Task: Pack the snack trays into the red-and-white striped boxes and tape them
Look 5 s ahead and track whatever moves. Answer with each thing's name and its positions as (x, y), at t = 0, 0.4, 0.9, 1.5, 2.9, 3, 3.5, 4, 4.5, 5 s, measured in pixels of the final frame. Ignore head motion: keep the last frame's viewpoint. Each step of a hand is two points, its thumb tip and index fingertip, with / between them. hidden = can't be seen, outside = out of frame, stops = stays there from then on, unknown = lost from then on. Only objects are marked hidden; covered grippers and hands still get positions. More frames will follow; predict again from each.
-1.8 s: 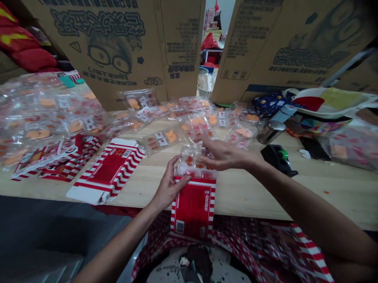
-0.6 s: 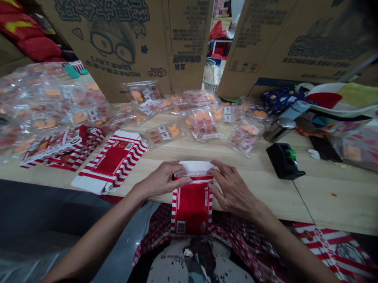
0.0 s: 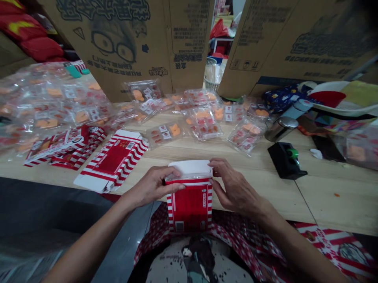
red-and-white striped box: (190, 201) (187, 187) (187, 159) (184, 161) (184, 164) (184, 163) (185, 167) (186, 172) (191, 172) (200, 171)
clear wrapped snack tray: (190, 176) (192, 165) (187, 148) (185, 153) hidden hidden hidden hidden hidden hidden
left hand: (183, 185)/(182, 182) (182, 180)/(181, 174) (179, 159)/(174, 155) (168, 155)/(162, 153) (178, 156)/(171, 146) (180, 158)/(173, 147) (180, 155)/(176, 148) (173, 162)/(178, 160) (180, 168)/(181, 165) (197, 167)/(201, 164)
right hand: (214, 180)/(206, 168) (221, 173)/(213, 164) (213, 155)/(209, 154) (207, 163)/(199, 155) (202, 161)/(194, 159) (204, 161)/(196, 160) (201, 158)/(194, 159) (206, 169)/(192, 161) (216, 172)/(202, 161) (218, 172)/(206, 171)

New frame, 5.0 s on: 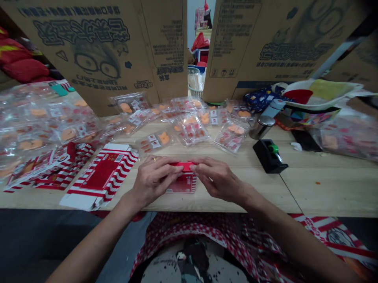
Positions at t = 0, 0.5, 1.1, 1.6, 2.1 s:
red-and-white striped box: (183, 177) (204, 163) (218, 161) stops
black tape dispenser: (269, 156) (269, 156) (301, 158) (305, 155) (312, 158)
left hand: (181, 173)/(184, 170) (194, 161)/(197, 154) (211, 151)/(214, 147) (212, 156)/(217, 153) (212, 157)/(215, 158)
right hand: (200, 176)/(188, 176) (270, 157)/(286, 141) (310, 163)/(311, 165) (316, 160)/(311, 161) (304, 169)/(301, 171)

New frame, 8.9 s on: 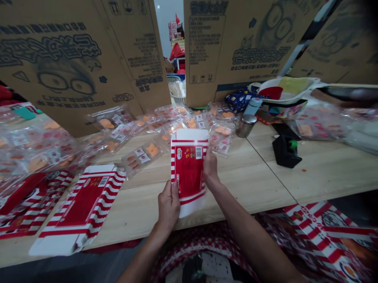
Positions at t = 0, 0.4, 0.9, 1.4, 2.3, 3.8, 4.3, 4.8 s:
red-and-white striped box: (189, 171) (185, 199) (186, 208) (189, 207) (187, 210) hidden (199, 162) (200, 162)
left hand: (177, 185)/(181, 190) (169, 171)/(169, 165) (175, 171)/(178, 166) (181, 171)/(184, 166) (181, 171)/(186, 172) unknown

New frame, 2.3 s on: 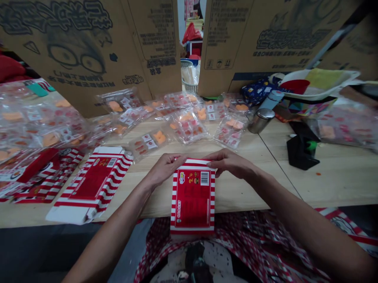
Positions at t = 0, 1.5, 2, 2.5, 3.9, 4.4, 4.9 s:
red-and-white striped box: (193, 197) hidden (211, 151) (211, 152) (192, 154) (185, 165) (173, 180)
right hand: (208, 168)/(197, 162) (275, 151)/(269, 141) (316, 146)/(312, 148) (301, 155)/(298, 158) (201, 153)/(209, 123) (221, 148)/(224, 128) (239, 147)/(243, 144)

